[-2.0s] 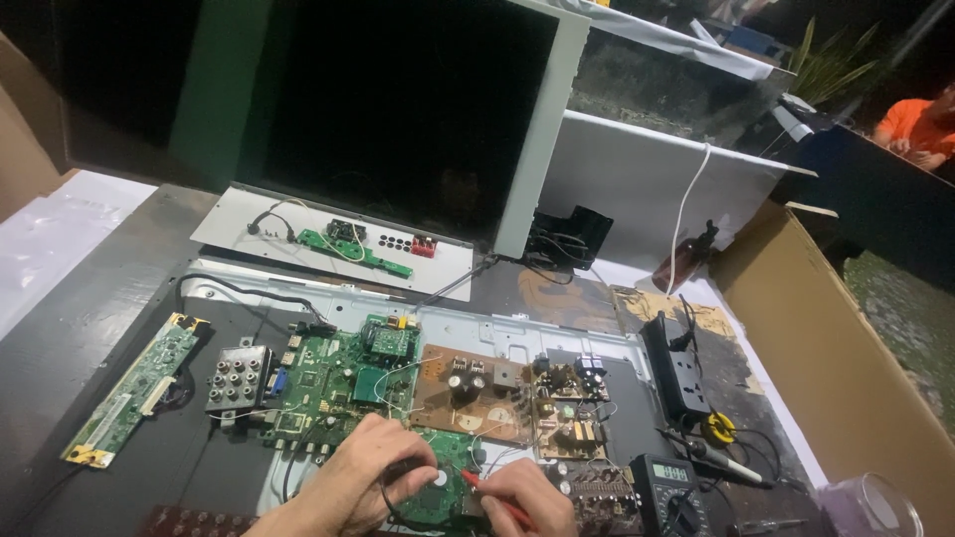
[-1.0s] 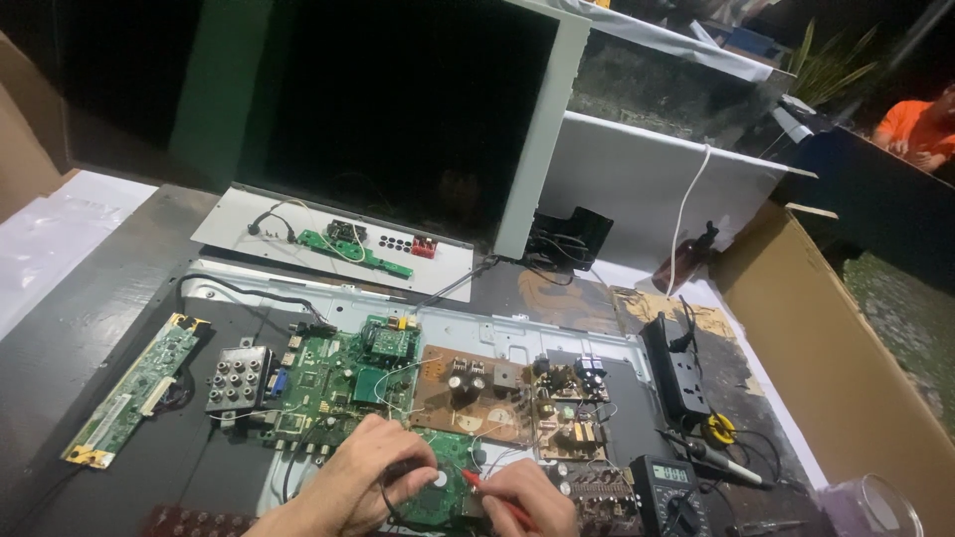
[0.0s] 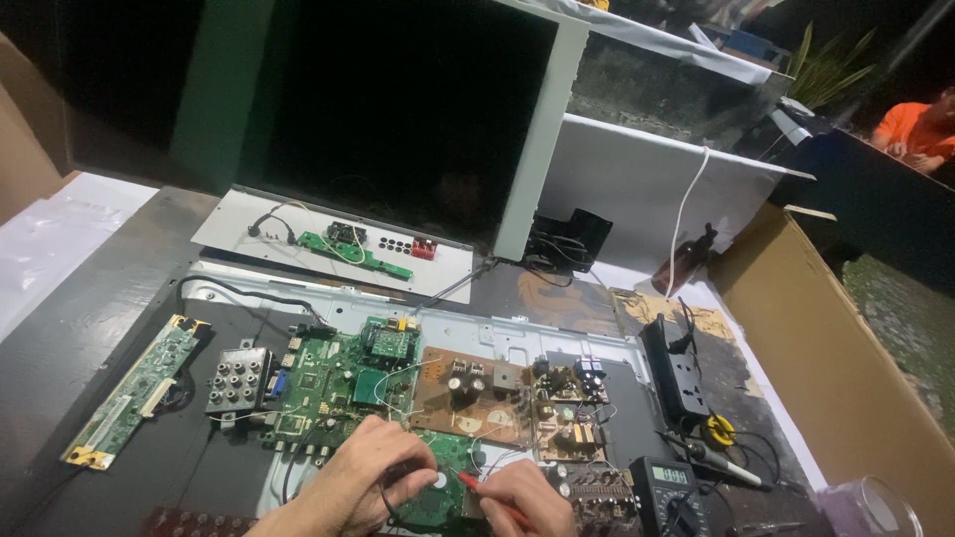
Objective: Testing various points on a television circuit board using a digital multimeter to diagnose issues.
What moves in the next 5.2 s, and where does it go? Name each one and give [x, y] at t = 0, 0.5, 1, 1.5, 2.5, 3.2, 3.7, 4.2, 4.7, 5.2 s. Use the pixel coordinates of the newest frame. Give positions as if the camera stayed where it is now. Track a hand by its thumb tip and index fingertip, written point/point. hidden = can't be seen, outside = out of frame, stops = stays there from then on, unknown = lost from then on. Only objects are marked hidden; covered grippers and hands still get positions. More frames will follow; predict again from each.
black multimeter probe: [395, 473] [396, 474] [394, 474] [394, 474] [396, 475] [396, 475] [394, 476] [388, 485] [378, 504] [368, 524]
left hand: [436, 472]/[425, 479] [436, 473]/[425, 480] [437, 476]/[425, 480] [435, 475]/[425, 479] [435, 474]/[428, 478] [436, 477]/[430, 477] [436, 472]/[430, 479] [429, 485]/[425, 474] [422, 512]/[426, 490] [410, 505]/[418, 499]

